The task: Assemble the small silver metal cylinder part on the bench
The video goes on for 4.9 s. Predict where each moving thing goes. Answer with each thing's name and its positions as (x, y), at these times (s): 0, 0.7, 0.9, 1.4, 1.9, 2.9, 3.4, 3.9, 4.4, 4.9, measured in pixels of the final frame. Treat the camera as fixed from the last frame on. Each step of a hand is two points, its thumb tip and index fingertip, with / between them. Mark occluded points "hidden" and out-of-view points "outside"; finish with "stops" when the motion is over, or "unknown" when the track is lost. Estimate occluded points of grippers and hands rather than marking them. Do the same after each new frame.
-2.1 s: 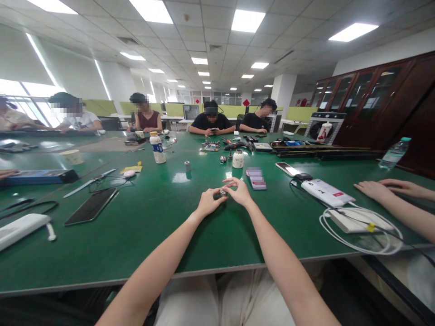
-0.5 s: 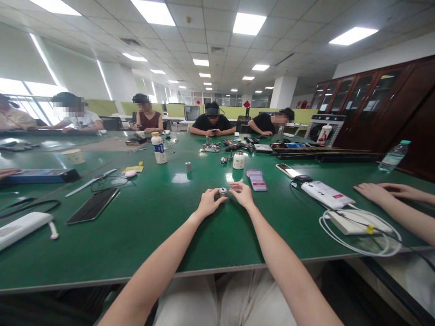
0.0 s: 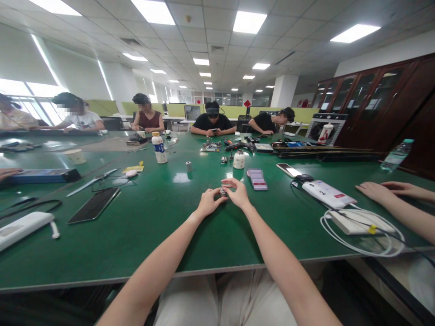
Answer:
right hand: (223, 188)/(222, 182) (223, 185)/(224, 180) (223, 189)/(223, 181) (231, 188)/(232, 181) (230, 195)/(228, 187) (223, 189)/(221, 183) (221, 189)/(223, 182) (223, 190)/(222, 182) (231, 188)/(230, 181) (233, 194)/(229, 187)

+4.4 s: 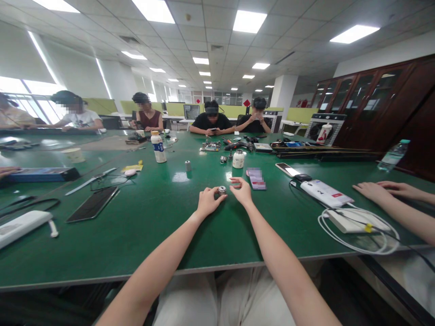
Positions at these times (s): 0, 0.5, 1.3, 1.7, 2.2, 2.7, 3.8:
right hand: (230, 188)/(229, 181) (232, 194)/(228, 186) (223, 187)/(220, 184) (222, 188)/(220, 184) (223, 188)/(221, 184) (223, 188)/(222, 185) (229, 194)/(227, 192)

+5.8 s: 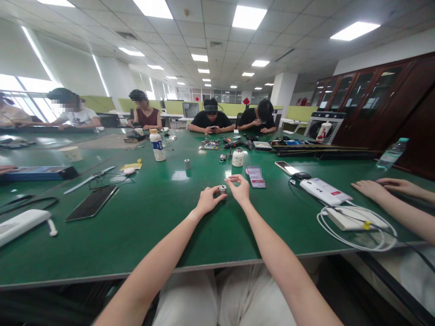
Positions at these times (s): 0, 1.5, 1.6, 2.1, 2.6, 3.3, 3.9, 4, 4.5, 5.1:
right hand: (226, 180)/(228, 180) (222, 185)/(222, 188) (222, 184)/(223, 187) (222, 183)/(223, 183) (230, 191)/(230, 191) (223, 184)/(224, 190) (221, 185)/(224, 188) (221, 185)/(225, 186) (223, 182)/(225, 184) (229, 191)/(230, 189)

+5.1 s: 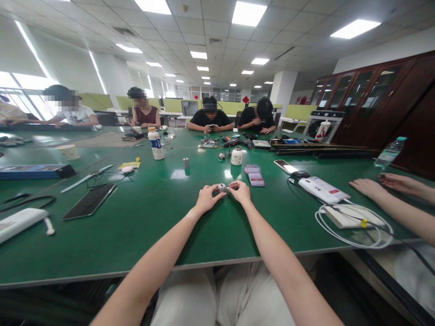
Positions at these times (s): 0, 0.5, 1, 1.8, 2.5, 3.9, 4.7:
right hand: (228, 189)/(229, 188) (223, 181)/(224, 181) (220, 184)/(221, 183) (225, 181)/(227, 181) (229, 186)/(228, 185) (221, 183)/(222, 179) (230, 188)/(229, 185)

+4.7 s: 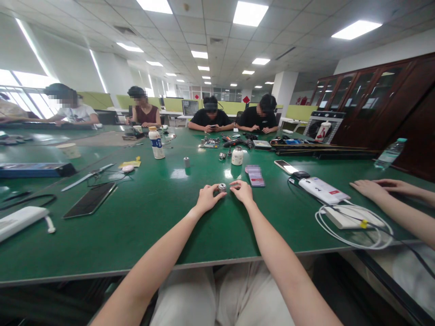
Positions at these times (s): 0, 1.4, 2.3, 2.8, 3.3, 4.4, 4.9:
small silver metal cylinder: (222, 188) (221, 188) (221, 188) (220, 189) (218, 179) (219, 178) (216, 174)
left hand: (225, 194)/(223, 187) (225, 194)/(223, 187) (225, 194)/(223, 187) (224, 194)/(222, 186) (219, 182)/(220, 177) (219, 180)/(220, 175) (218, 176)/(215, 174)
right hand: (231, 188)/(230, 185) (223, 180)/(224, 178) (225, 183)/(225, 182) (220, 183)/(220, 183) (220, 174)/(221, 177) (218, 168)/(223, 175) (224, 172)/(226, 175)

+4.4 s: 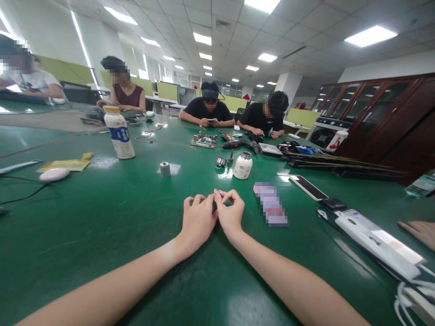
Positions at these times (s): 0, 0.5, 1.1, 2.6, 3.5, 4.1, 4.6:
small silver metal cylinder: (215, 205) (212, 196) (215, 198) (211, 195) (210, 198) stops
left hand: (215, 208)/(217, 198) (215, 200)/(210, 195) (217, 204)/(215, 198) (213, 200)/(212, 187) (206, 187)/(208, 185) (201, 189)/(202, 187) (201, 186)/(202, 185)
right hand: (217, 190)/(223, 204) (224, 193)/(226, 198) (220, 189)/(222, 200) (214, 192)/(217, 188) (205, 203)/(202, 197) (205, 201)/(211, 187) (234, 190)/(244, 175)

